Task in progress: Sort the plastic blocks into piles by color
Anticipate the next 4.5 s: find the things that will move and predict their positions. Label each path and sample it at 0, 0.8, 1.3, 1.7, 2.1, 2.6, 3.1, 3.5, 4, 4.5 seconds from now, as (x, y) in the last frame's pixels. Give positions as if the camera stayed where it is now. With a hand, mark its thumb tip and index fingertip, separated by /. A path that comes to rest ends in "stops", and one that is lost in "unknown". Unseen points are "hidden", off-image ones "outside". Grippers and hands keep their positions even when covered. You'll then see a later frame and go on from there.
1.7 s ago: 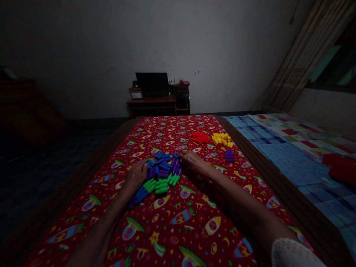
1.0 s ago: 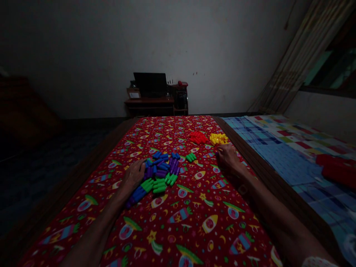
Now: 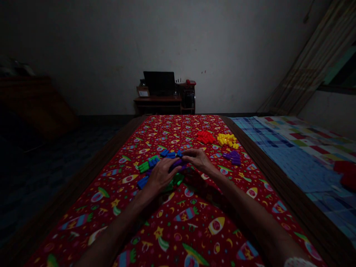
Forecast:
purple plastic block: (182, 161) (238, 155) (240, 157) hidden hidden hidden hidden hidden hidden hidden
purple plastic block: (176, 164) (176, 163) (191, 172) (234, 151) hidden hidden hidden hidden hidden hidden
purple plastic block: (184, 167) (184, 167) (184, 167) (184, 167) (185, 164) (218, 154) (231, 156) hidden hidden hidden
purple plastic block: hidden hidden hidden hidden hidden (186, 169) (191, 166) (216, 157) (239, 157) hidden
purple plastic block: hidden hidden hidden hidden hidden hidden hidden hidden (169, 172) (177, 166)
left hand: (176, 165)/(178, 160) (176, 165)/(180, 159) (188, 175)/(189, 171) (175, 167)/(177, 163) (185, 167)/(184, 166) (190, 171)/(191, 166) (191, 170)/(193, 162) (196, 173)/(198, 161) (166, 162)/(168, 159) (177, 172)/(178, 170)
right hand: (182, 158)/(179, 156) (242, 153)/(239, 153) (195, 174)/(190, 170) (233, 153)/(233, 154) (224, 155)/(221, 152) (217, 156)/(214, 156) (228, 158)/(229, 155) (216, 161)/(213, 161) (245, 155)/(242, 152) (210, 164)/(204, 162)

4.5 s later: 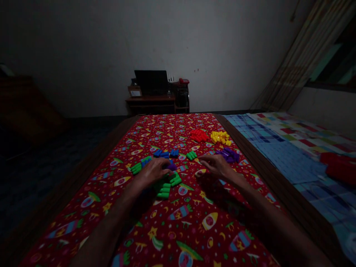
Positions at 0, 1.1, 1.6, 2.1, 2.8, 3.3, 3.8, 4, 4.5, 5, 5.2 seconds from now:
purple plastic block: (171, 166) (218, 149) hidden hidden hidden hidden hidden hidden hidden hidden hidden
purple plastic block: hidden hidden (173, 160) (229, 147) (227, 149) hidden hidden hidden hidden hidden hidden
purple plastic block: (145, 173) (145, 173) (145, 173) (145, 173) (150, 172) (176, 169) (220, 148) (219, 149) hidden hidden hidden
purple plastic block: hidden hidden hidden (156, 170) (156, 170) (156, 170) (156, 170) (156, 170) (173, 170) (194, 158) (218, 148)
left hand: (171, 172)/(172, 170) (160, 164)/(159, 161) (171, 162)/(171, 156) (142, 166)/(141, 164) (149, 174)/(145, 174) (177, 171)/(175, 172) (162, 172)/(160, 168) (165, 171)/(167, 166) (171, 172)/(172, 170) (179, 168)/(179, 165) (155, 167)/(156, 163)
right hand: (202, 162)/(197, 160) (221, 148)/(216, 145) (182, 164)/(177, 155) (230, 144)/(230, 147) (228, 145)/(226, 146) (183, 176)/(175, 170) (222, 145)/(220, 144) (221, 146)/(221, 148) (221, 145)/(219, 145) (196, 161)/(192, 161) (219, 152)/(217, 152)

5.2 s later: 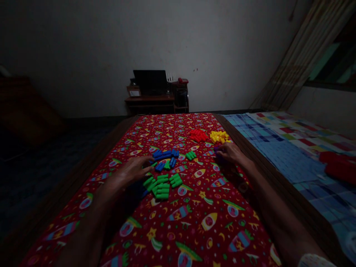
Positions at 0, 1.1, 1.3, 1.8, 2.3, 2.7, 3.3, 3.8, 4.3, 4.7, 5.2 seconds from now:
purple plastic block: hidden (132, 203) (144, 192) (191, 168) (227, 149) hidden hidden hidden hidden hidden hidden
green plastic block: (191, 156) (191, 156) (191, 156) (191, 156) (191, 156) (191, 156) (182, 163) (174, 170) (179, 158) (193, 150) (193, 149)
green plastic block: hidden hidden hidden hidden hidden hidden hidden hidden (177, 175) (177, 175) (183, 162)
bunch of blue plastic blocks: hidden hidden hidden hidden (162, 161) (162, 161) (160, 169) (156, 177) stops
left hand: (154, 167)/(155, 163) (139, 203)/(139, 190) (150, 195)/(150, 185) (185, 166)/(183, 158) (149, 155)/(152, 152) (137, 157)/(141, 153) (163, 154)/(166, 154) (143, 157)/(145, 150) (144, 159)/(145, 152) (144, 161)/(147, 155) (145, 162)/(149, 157)
right hand: (218, 152)/(217, 152) (181, 188)/(175, 183) (172, 201)/(161, 195) (186, 169)/(180, 166) (226, 147)/(224, 146) (209, 147)/(205, 147) (164, 157)/(158, 152) (175, 175)/(170, 161) (186, 158)/(180, 156) (196, 151)/(193, 149) (185, 166)/(186, 164)

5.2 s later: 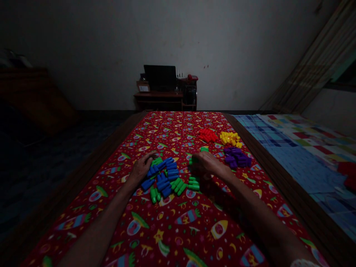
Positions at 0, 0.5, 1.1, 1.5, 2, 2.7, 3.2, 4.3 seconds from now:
green plastic block: (192, 162) (206, 160) (202, 152) (203, 154) (205, 157) (205, 157) (205, 157) hidden
green plastic block: (194, 183) (190, 179) (199, 158) (202, 148) (204, 152) hidden hidden hidden
green plastic block: (180, 188) (180, 188) (180, 188) (180, 188) (180, 181) (209, 149) (209, 151) hidden
green plastic block: (157, 161) (157, 161) (157, 161) (157, 161) (157, 161) (158, 160) (170, 160) (208, 150)
left hand: (153, 159)/(157, 153) (153, 159)/(157, 155) (153, 159)/(158, 156) (153, 159)/(158, 156) (153, 159)/(158, 156) (158, 162)/(161, 156) (169, 163)/(169, 151) (176, 165)/(175, 152)
right hand: (194, 166)/(194, 164) (192, 185)/(189, 178) (201, 158)/(196, 149) (202, 160)/(197, 151) (176, 193)/(179, 182) (210, 150)/(208, 148) (181, 164)/(176, 154) (182, 156)/(182, 160)

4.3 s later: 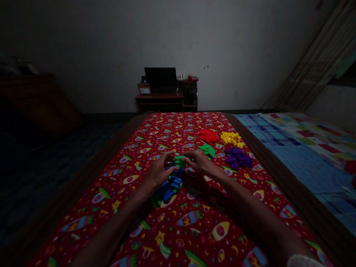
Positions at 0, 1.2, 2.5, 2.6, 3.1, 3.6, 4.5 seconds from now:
green plastic block: (180, 161) (204, 152) hidden hidden hidden hidden hidden
green plastic block: hidden (172, 162) (199, 153) (199, 153) (182, 155) (192, 155) (199, 154)
blue plastic block: hidden (178, 170) (191, 158) (192, 159) (185, 166) (192, 165) (192, 160)
left hand: (177, 167)/(175, 154) (172, 164)/(171, 164) (159, 175)/(157, 178) (159, 173)/(157, 175) (176, 162)/(177, 159) (192, 176)/(190, 171) (176, 197)/(182, 184)
right hand: (183, 158)/(182, 162) (179, 164)/(178, 168) (204, 148)/(202, 146) (205, 147)/(203, 144) (183, 159)/(182, 159) (191, 154)/(193, 159) (207, 152)/(205, 151)

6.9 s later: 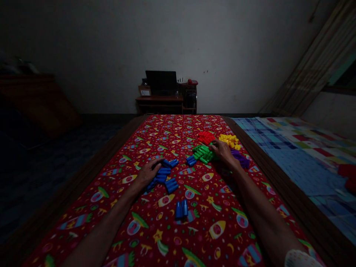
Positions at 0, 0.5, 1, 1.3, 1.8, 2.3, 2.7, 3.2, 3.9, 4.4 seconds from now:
blue plastic block: (191, 161) (191, 161) (187, 159) (182, 170) hidden hidden hidden hidden hidden hidden
blue plastic block: (181, 210) (181, 210) (181, 210) (181, 210) (215, 178) (226, 179) stops
blue plastic block: (171, 185) (171, 185) (171, 185) (171, 185) (171, 184) (168, 186) (184, 176) (195, 173) (208, 168) hidden
bunch of blue plastic blocks: (161, 175) (161, 175) (167, 175) (169, 180) (161, 169) (159, 171) (162, 173) (164, 173) stops
left hand: (162, 164)/(164, 159) (162, 164)/(164, 160) (168, 166)/(172, 159) (172, 177)/(176, 164) (176, 189)/(179, 179) (166, 164)/(168, 156) (158, 172)/(160, 166) (161, 171)/(163, 165) stops
right hand: (210, 145)/(210, 144) (209, 142)/(211, 150) (189, 168)/(181, 162) (184, 177)/(178, 170) (217, 183)/(213, 173) (176, 196)/(169, 185) (183, 187)/(180, 182) (200, 175)/(195, 173) (212, 170)/(205, 166) (189, 170)/(185, 170)

